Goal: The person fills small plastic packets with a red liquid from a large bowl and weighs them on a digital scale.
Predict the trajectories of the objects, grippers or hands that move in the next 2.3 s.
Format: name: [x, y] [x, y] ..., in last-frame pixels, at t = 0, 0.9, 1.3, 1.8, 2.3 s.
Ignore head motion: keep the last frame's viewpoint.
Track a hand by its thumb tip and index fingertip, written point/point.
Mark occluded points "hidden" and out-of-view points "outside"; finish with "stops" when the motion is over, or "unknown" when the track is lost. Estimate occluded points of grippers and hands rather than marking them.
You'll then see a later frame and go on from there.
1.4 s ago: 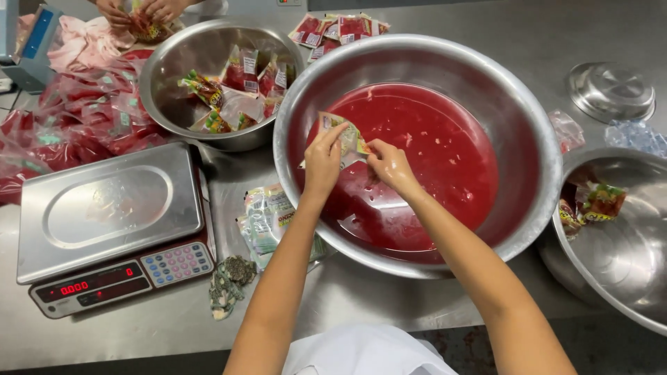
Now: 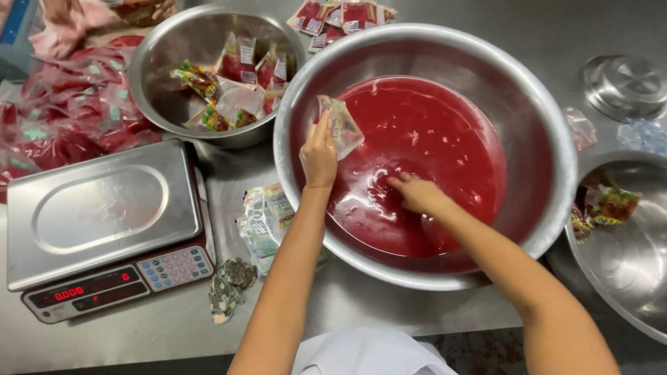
small clear printed plastic packet: [341, 126] [332, 121] [343, 132] [339, 140] [329, 131]
small pink scoop cup: hidden [361, 147] [386, 101] [378, 105] hidden
right hand: [408, 201]/[391, 180] [366, 147]/[359, 139] [386, 111]/[372, 96] [374, 116]/[364, 106] [387, 138]/[390, 142]

